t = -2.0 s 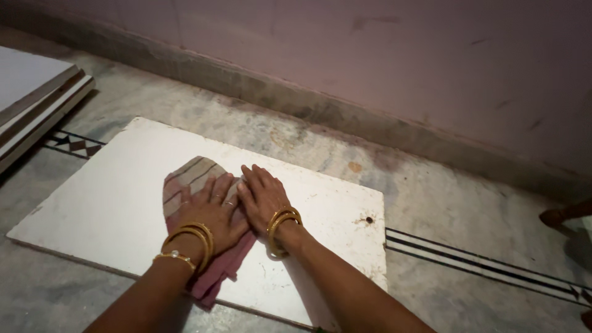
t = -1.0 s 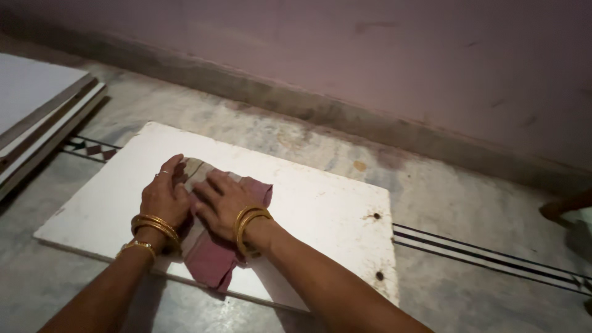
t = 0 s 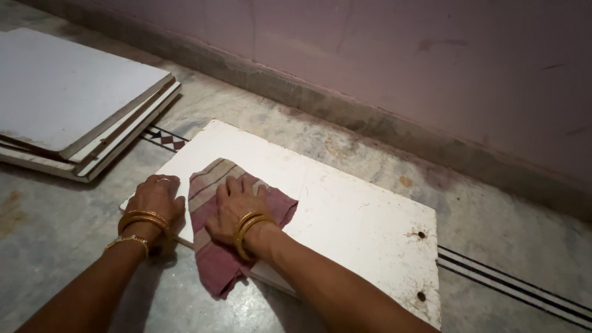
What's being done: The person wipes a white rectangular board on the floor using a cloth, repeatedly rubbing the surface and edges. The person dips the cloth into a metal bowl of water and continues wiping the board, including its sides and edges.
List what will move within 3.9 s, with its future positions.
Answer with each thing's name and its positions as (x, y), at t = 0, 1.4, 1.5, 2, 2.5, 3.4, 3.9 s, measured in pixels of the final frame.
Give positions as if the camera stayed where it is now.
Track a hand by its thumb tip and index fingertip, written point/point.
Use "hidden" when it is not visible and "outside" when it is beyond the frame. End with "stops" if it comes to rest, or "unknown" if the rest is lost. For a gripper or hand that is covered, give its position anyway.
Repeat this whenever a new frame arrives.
pink and beige striped cloth: (231, 220) (231, 216) (231, 210) (238, 231) (245, 203) (220, 203) (218, 205)
left hand: (180, 198)/(176, 192) (185, 205)/(168, 174) (186, 205)/(168, 172) (184, 206)/(170, 175) (193, 218)/(175, 178) (174, 205)/(173, 166) (181, 207)/(172, 169)
right hand: (211, 221)/(224, 189) (193, 215)/(199, 180) (190, 207)/(197, 173) (201, 231)/(205, 194) (213, 192)/(221, 167) (188, 190)/(189, 167) (185, 193)/(182, 169)

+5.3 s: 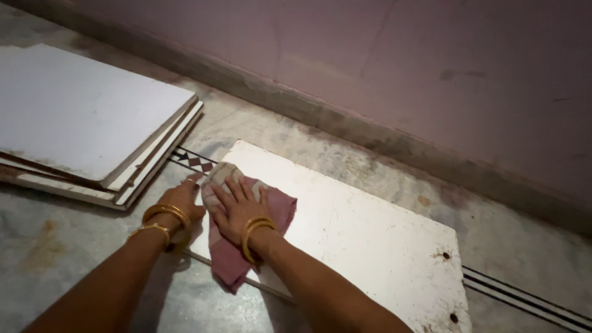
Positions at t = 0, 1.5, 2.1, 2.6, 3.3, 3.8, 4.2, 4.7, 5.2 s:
pink and beige striped cloth: (243, 222) (222, 208) (179, 159) (162, 162) (144, 152) (150, 151) (148, 161) (172, 148) (172, 173)
left hand: (203, 209)/(201, 173) (194, 194)/(193, 159) (165, 156)/(145, 124) (114, 154)/(108, 137) (125, 179)/(91, 133) (117, 168)/(102, 152) (118, 148)/(98, 137) (140, 141)/(139, 124) (150, 167)/(148, 137)
right hand: (212, 209)/(216, 185) (214, 171)/(215, 167) (187, 123)/(192, 113) (129, 132)/(137, 125) (105, 145)/(107, 131) (120, 136)/(121, 123) (115, 145)/(113, 131) (144, 125)/(148, 111) (162, 137)/(170, 130)

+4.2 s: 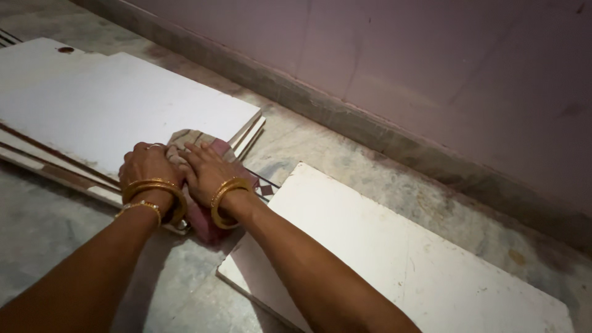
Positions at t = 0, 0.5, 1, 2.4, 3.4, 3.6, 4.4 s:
pink and beige striped cloth: (209, 183) (233, 170) (230, 197) (395, 266) outside outside outside
left hand: (182, 168)/(164, 155) (202, 160)/(202, 141) (210, 190)/(211, 156) (329, 264)/(317, 223) outside/(442, 280) outside/(451, 289) outside
right hand: (180, 165)/(179, 149) (210, 144)/(214, 129) (226, 159)/(233, 151) (373, 261)/(377, 234) outside/(484, 304) outside/(529, 330) outside

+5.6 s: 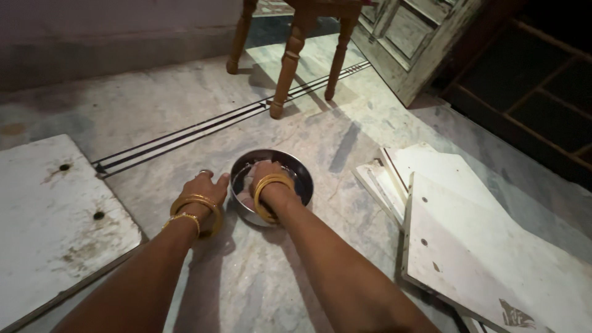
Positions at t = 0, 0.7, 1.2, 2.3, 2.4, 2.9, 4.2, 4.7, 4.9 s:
pink and beige striped cloth: (254, 185) (241, 187) (234, 181) (200, 178) (176, 170) (42, 210) (15, 204) (54, 249) (28, 206)
round steel bowl: (272, 187) (250, 187) (225, 186) (214, 185) stops
left hand: (227, 174)/(209, 174) (219, 190)/(209, 192) (196, 188)/(187, 190) (111, 167)/(110, 180) (100, 169)/(100, 179) outside outside outside outside
right hand: (251, 182)/(261, 178) (231, 174)/(247, 165) (222, 160)/(228, 145) (175, 139)/(190, 130) (138, 138)/(154, 111) outside outside outside outside

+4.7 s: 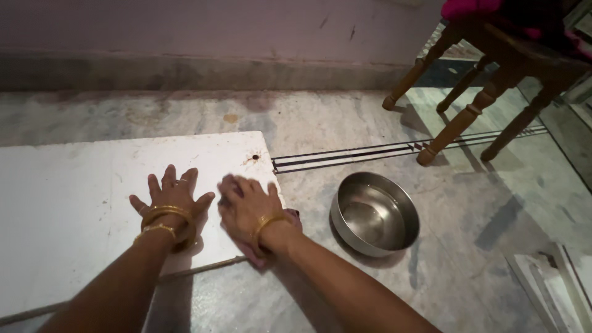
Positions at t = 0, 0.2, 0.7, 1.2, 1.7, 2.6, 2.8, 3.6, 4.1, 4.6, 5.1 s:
pink and beige striped cloth: (261, 225) (245, 184) (273, 232) (254, 197) (248, 179) (253, 175) (268, 220) (251, 203) (229, 168) (155, 196) (247, 192)
left hand: (211, 199)/(192, 172) (210, 204)/(191, 177) (230, 196)/(211, 162) (228, 201)/(211, 165) (231, 199)/(213, 159) (230, 202)/(213, 161) (228, 203)/(212, 163) (218, 218)/(181, 150) (122, 201)/(49, 137) (106, 195)/(43, 151) (88, 202)/(47, 153)
right hand: (223, 211)/(222, 184) (228, 167)/(231, 144) (242, 207)/(252, 178) (238, 175)/(247, 151) (238, 158)/(246, 136) (239, 154)/(251, 132) (249, 197)/(260, 170) (216, 192)/(210, 166) (199, 145)/(213, 120) (106, 186)/(109, 148) (218, 164)/(236, 140)

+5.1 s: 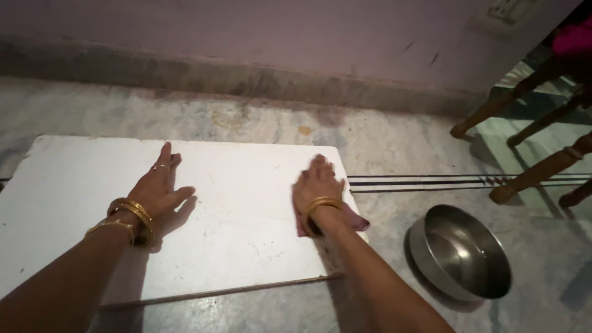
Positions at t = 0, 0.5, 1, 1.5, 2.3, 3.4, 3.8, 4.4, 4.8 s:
pink and beige striped cloth: (324, 208) (205, 182) (288, 177) (139, 173) (143, 245) (188, 172) (238, 179) (104, 222) (155, 215)
left hand: (188, 195)/(162, 147) (155, 152)/(109, 132) (68, 198)/(24, 156) (62, 179)/(10, 150) (11, 171)/outside (77, 194)/(32, 158) (89, 199)/(54, 162) (23, 172)/outside (64, 196)/(32, 150)
right hand: (300, 176)/(319, 155) (158, 166)/(159, 136) (264, 150)/(275, 129) (88, 153)/(99, 127) (94, 267)/(78, 230) (145, 154)/(146, 126) (205, 156)/(216, 131) (36, 224)/(16, 177) (93, 203)/(86, 166)

